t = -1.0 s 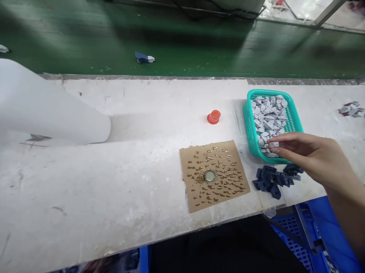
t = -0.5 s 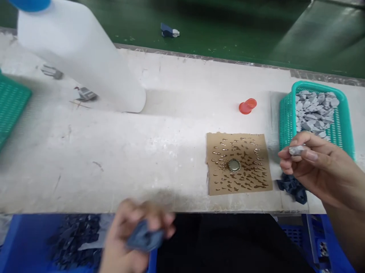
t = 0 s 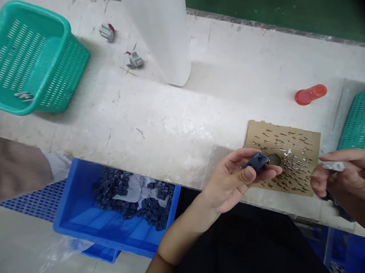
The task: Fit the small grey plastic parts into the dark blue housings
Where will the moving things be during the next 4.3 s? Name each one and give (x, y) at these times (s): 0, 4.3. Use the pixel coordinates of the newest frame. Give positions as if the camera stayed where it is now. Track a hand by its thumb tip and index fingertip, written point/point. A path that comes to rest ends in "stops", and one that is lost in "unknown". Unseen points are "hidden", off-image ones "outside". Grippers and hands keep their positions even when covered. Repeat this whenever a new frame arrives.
small grey plastic part: (333, 165) outside
dark blue housing: (256, 162) outside
left hand: (263, 170)/(262, 159) (200, 194)/(197, 166)
right hand: (345, 175)/(323, 164) outside

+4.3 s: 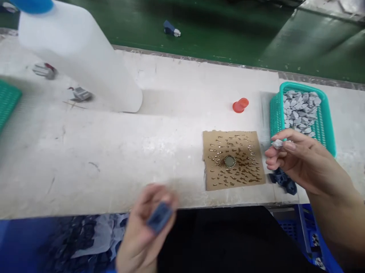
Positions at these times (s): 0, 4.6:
small grey plastic part: (278, 143) (177, 23)
dark blue housing: (160, 217) (168, 18)
left hand: (154, 219)/(153, 190) (173, 216)/(173, 201)
right hand: (279, 144)/(274, 142) (289, 140)/(289, 133)

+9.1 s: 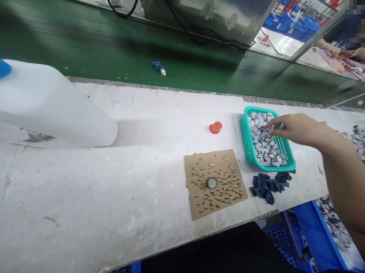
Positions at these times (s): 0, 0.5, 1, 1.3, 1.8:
small grey plastic part: hidden (274, 139) (253, 167) (227, 189) (227, 192)
dark blue housing: hidden hidden outside (194, 203) (193, 212)
right hand: (266, 132)/(268, 129) (271, 143)/(272, 137) (251, 172)/(248, 161) (224, 195)/(225, 188) (227, 201)/(220, 183)

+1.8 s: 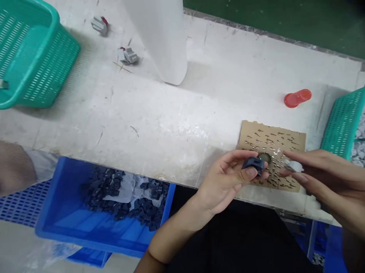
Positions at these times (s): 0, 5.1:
left hand: (263, 172)/(257, 158) (259, 189)/(250, 172)
right hand: (289, 175)/(285, 155) (280, 169)/(275, 157)

